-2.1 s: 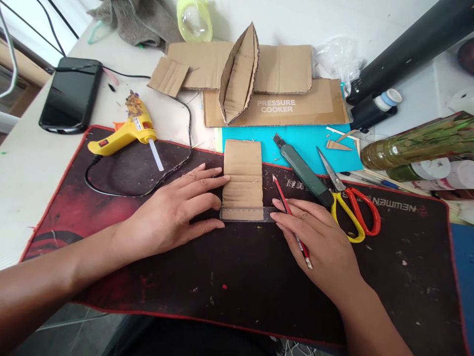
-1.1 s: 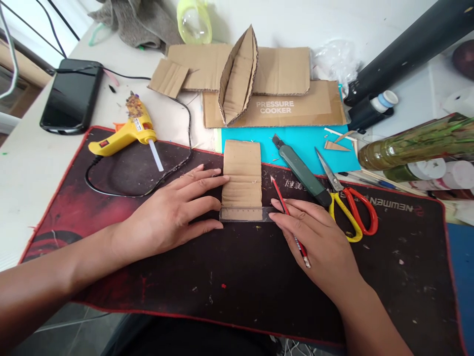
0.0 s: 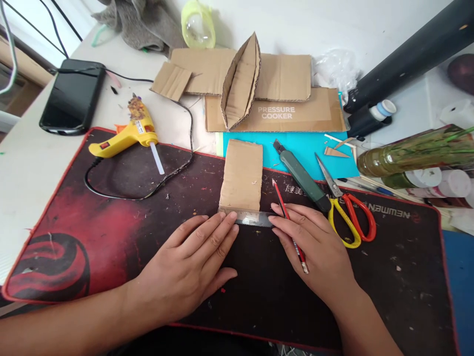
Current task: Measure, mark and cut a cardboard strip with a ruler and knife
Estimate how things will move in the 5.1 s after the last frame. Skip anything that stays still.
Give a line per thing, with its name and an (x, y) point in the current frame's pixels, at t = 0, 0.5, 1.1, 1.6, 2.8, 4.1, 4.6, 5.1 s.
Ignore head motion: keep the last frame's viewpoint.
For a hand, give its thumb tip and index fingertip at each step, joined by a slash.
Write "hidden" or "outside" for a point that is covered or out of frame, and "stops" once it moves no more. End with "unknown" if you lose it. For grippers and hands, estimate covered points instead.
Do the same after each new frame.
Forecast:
red pencil: (290, 225) (293, 224) (293, 225) (293, 225) (293, 224) (277, 220) (277, 213) (276, 213)
right hand: (279, 227)/(269, 221) (282, 225)/(270, 218) (282, 223)/(269, 218) (282, 224)/(270, 218) (281, 225)/(270, 217) (251, 203)/(245, 213) (258, 193)/(250, 213) (256, 194)/(248, 213)

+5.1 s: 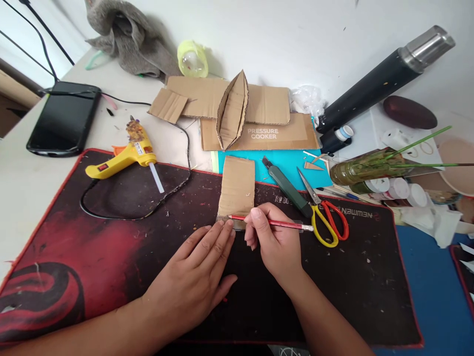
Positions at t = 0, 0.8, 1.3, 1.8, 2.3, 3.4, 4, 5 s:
clear plastic ruler: (240, 224) (239, 225) (239, 224) (244, 225) (250, 224) (263, 225) (271, 226) (269, 224)
red pencil: (270, 222) (270, 222) (270, 222) (291, 224) (315, 222) (324, 229) (327, 226) (319, 222)
left hand: (237, 271)/(238, 233) (239, 270)/(236, 232) (239, 272)/(236, 232) (238, 272)/(236, 232) (238, 272)/(237, 233) (261, 273)/(254, 231) (267, 273)/(262, 234) (261, 270)/(260, 232)
right hand: (253, 207)/(246, 224) (252, 208)/(246, 225) (253, 208)/(245, 224) (275, 206)/(264, 224) (303, 205)/(290, 220) (310, 210)/(294, 224) (315, 206)/(298, 221) (303, 205)/(292, 220)

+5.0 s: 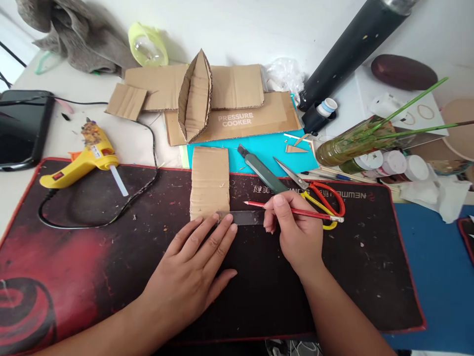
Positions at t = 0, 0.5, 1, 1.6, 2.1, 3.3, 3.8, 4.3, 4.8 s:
red pencil: (293, 211) (293, 208) (298, 206) (298, 204) (299, 204) (296, 200) stops
right hand: (274, 193)/(266, 211) (275, 191)/(265, 208) (278, 188)/(268, 206) (277, 187)/(269, 204) (280, 185)/(270, 202) stops

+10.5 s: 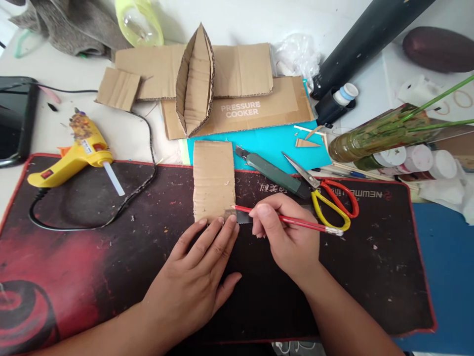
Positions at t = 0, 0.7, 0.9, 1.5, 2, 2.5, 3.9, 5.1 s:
clear plastic ruler: (242, 217) (241, 218) (241, 219) (242, 219) (242, 219) (241, 218) (241, 218) (257, 236)
red pencil: (287, 220) (275, 220) (275, 220) (275, 219) (275, 218) (275, 218) (275, 218) (315, 215)
left hand: (241, 270)/(241, 228) (241, 270)/(240, 227) (241, 270)/(240, 227) (241, 270)/(240, 226) (242, 270)/(240, 227) (241, 270)/(240, 227) (241, 270)/(241, 227) (235, 275)/(244, 251)
right hand: (261, 202)/(253, 220) (250, 206)/(246, 224) (250, 205)/(245, 223) (250, 205)/(246, 223) (250, 204)/(245, 222) (250, 204)/(245, 222) (250, 204)/(246, 223) (300, 198)/(281, 207)

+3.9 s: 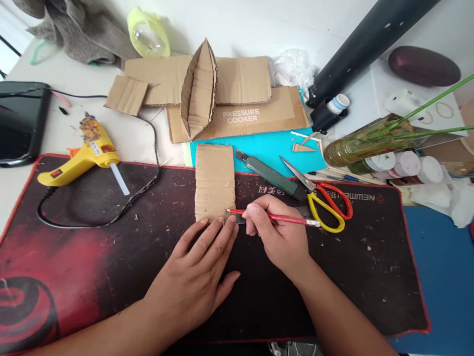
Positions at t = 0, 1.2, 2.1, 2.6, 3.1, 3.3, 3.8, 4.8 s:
clear plastic ruler: (241, 219) (255, 235) (243, 235) stops
red pencil: (273, 217) (310, 214) (274, 226) stops
left hand: (240, 268)/(241, 226) (234, 273)/(243, 250) stops
right hand: (249, 203)/(245, 222) (295, 197)/(278, 207) (253, 214)/(248, 228) stops

